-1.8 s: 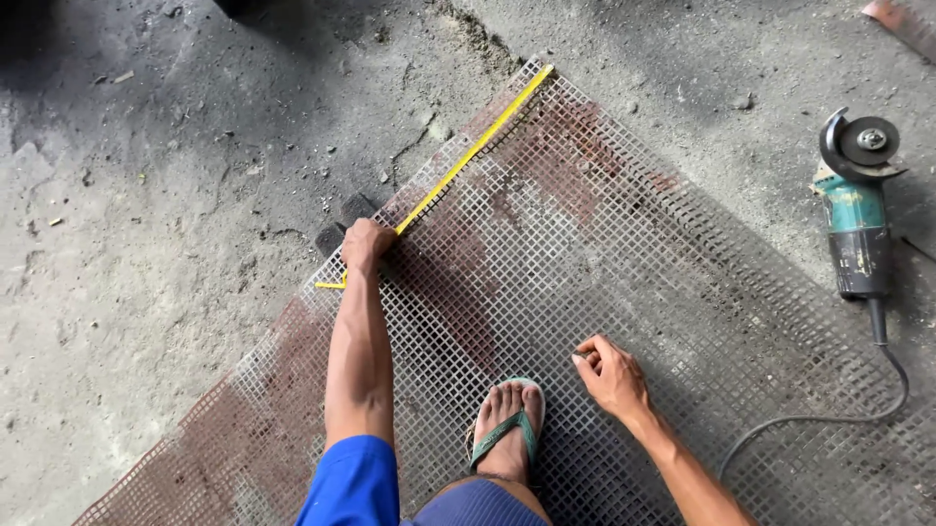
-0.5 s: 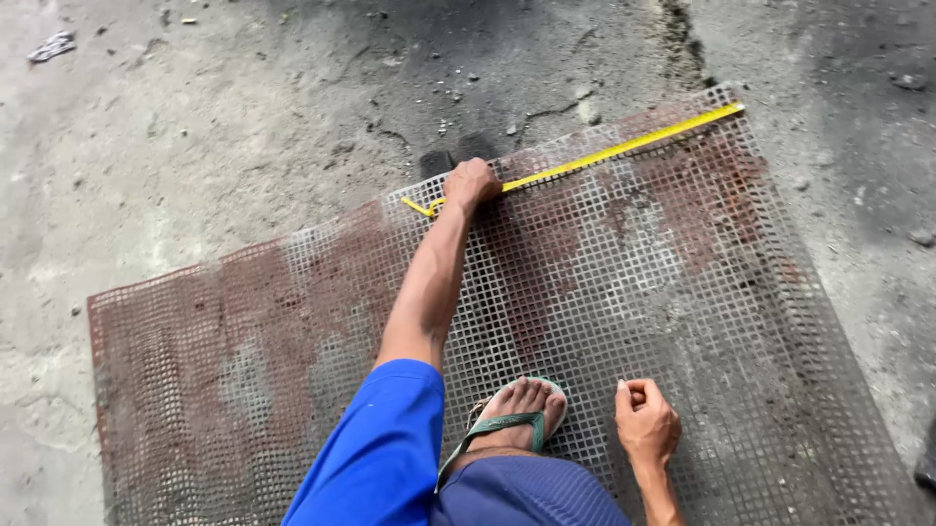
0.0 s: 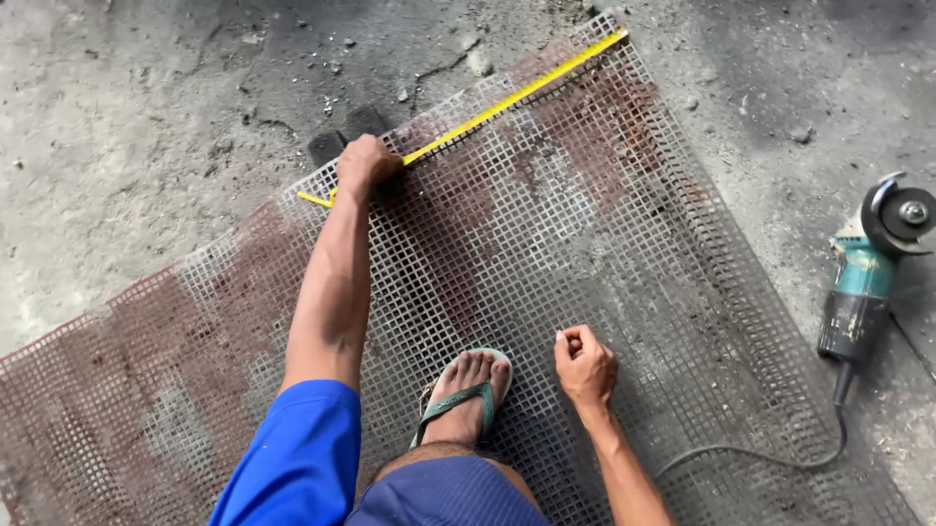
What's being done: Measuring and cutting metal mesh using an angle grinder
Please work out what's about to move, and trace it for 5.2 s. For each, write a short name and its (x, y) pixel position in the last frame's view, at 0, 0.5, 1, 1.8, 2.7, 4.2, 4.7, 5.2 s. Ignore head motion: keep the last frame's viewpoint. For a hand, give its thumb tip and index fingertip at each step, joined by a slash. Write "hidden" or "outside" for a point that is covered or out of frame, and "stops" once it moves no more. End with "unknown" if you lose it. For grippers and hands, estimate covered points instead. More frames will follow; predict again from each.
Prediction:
green and yellow tape measure: (392, 164) (383, 168) (384, 168) (390, 167) (486, 314) hidden hidden hidden
left hand: (400, 158)/(377, 159) (389, 164)/(369, 167) (382, 166)/(370, 171) (389, 163)/(380, 172) (495, 262)/(514, 262) (461, 256)/(433, 221) (466, 268)/(435, 233) (462, 258)/(430, 222)
right hand: (561, 340)/(564, 343) (555, 331)/(559, 334) (553, 330)/(556, 333) (553, 338)/(557, 339) (646, 404)/(655, 311) unknown

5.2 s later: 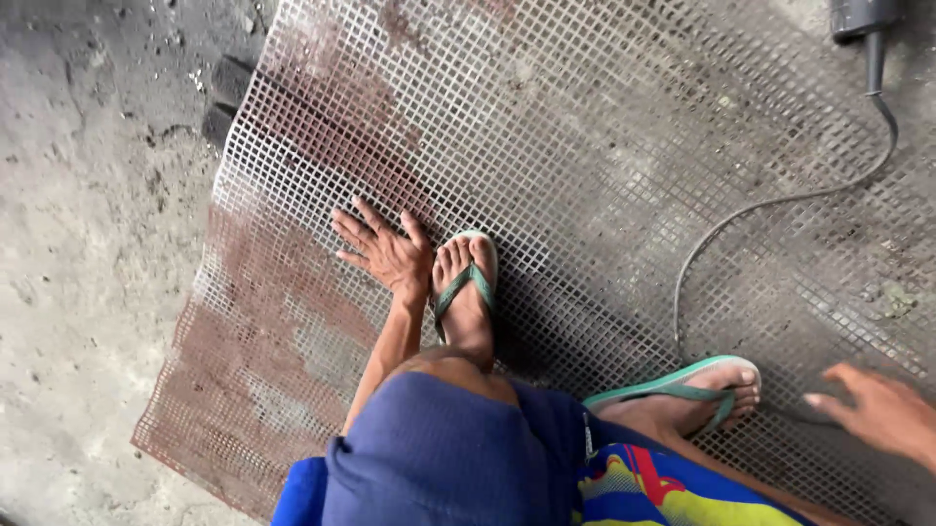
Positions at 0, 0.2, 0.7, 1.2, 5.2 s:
left hand: (404, 214)/(354, 200) (399, 219)/(351, 205) (416, 194)/(366, 189) (411, 197)/(363, 188) (413, 237)/(363, 224)
right hand: (820, 401)/(834, 379) (777, 428)/(773, 393) (928, 404)/(916, 400) outside outside

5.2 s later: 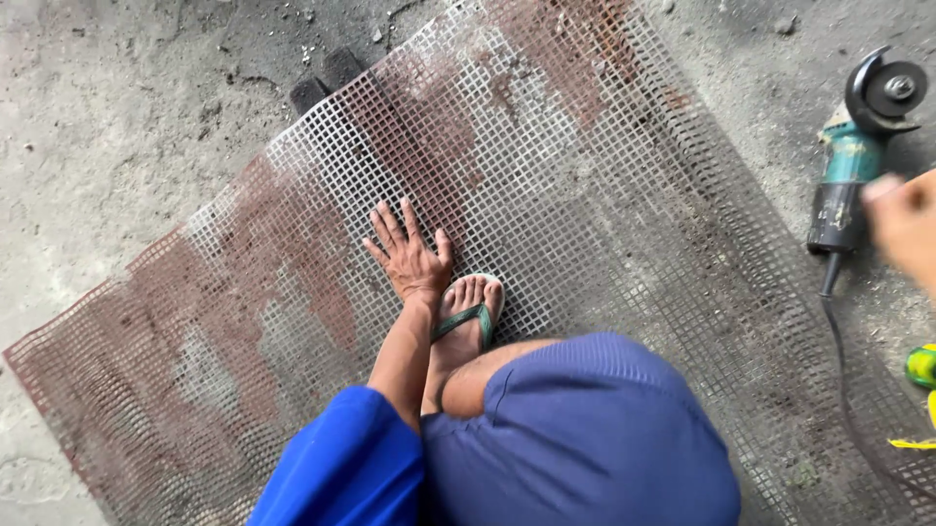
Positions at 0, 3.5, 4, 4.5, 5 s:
left hand: (439, 233)/(400, 201) (413, 226)/(381, 199) (464, 318)/(424, 277) (464, 301)/(425, 262) (471, 314)/(427, 274)
right hand: (884, 183)/(897, 206) (857, 365)/(882, 318) (859, 446)/(887, 425) unknown

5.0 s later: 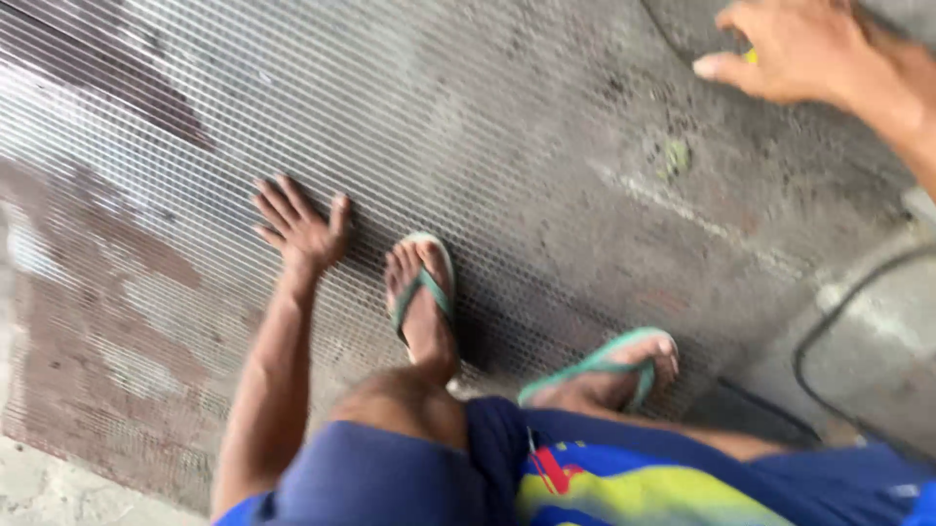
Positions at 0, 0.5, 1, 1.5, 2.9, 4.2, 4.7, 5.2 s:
teal and black angle grinder: hidden outside outside (464, 35) (161, 194) (112, 136) (107, 129) (117, 135)
left hand: (341, 201)/(276, 184) (368, 239)/(307, 219) (358, 233)/(296, 226) (339, 214)/(281, 206) (178, 184)/(147, 220) (100, 130)/(106, 155) (99, 122)/(103, 148) (109, 123)/(108, 150)

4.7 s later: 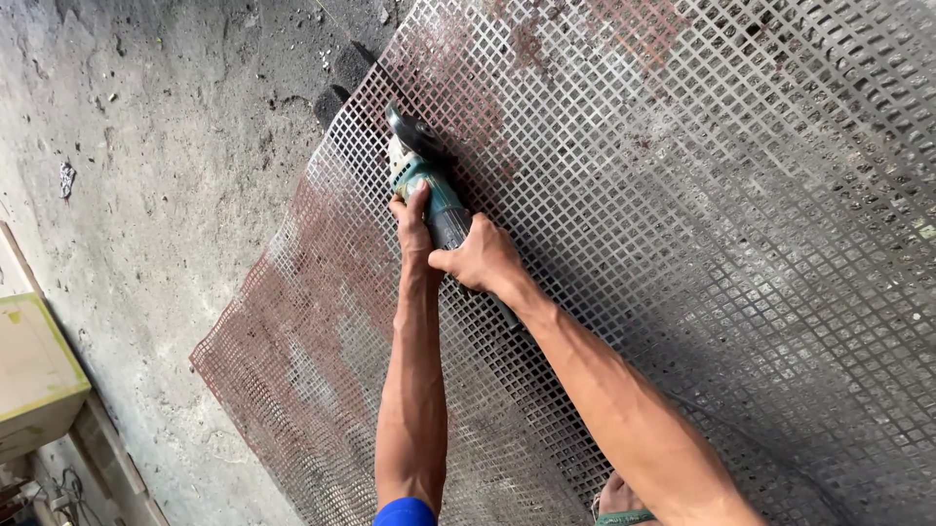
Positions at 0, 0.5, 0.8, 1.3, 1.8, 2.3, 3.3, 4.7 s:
teal and black angle grinder: (427, 186) (432, 192) (433, 189) (437, 191) (436, 195) (437, 196) (447, 200) (451, 210)
left hand: (424, 180)/(411, 188) (430, 180)/(413, 189) (433, 182)/(415, 192) (435, 182)/(419, 192) (436, 189)/(419, 199) (437, 192)/(420, 202) (450, 196)/(428, 205) (454, 204)/(432, 214)
right hand: (436, 262)/(459, 243) (434, 267)/(462, 251) (434, 266)/(462, 251) (440, 265)/(465, 252) (444, 271)/(465, 259) (444, 270)/(465, 259) (451, 279)/(473, 265) (457, 283)/(482, 269)

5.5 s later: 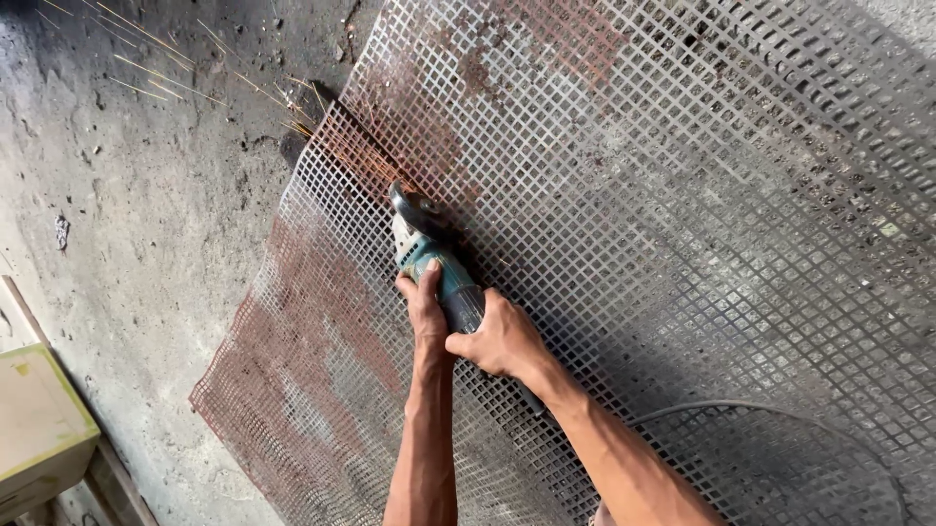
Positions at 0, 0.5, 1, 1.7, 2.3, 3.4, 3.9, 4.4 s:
teal and black angle grinder: (434, 263) (432, 258) (440, 260) (445, 267) (446, 269) (452, 278) (453, 281) (457, 285)
left hand: (436, 257)/(416, 261) (437, 255)/(412, 258) (445, 258)/(416, 257) (452, 264)/(424, 262) (453, 266)/(422, 264) (461, 275)/(428, 273) (462, 278)/(430, 275) (468, 281)/(434, 277)
right hand: (452, 339)/(473, 317) (447, 345)/(471, 324) (452, 347)/(474, 325) (457, 353)/(479, 332) (461, 357)/(481, 334) (468, 363)/(487, 337) (472, 366)/(491, 343) (474, 368)/(496, 343)

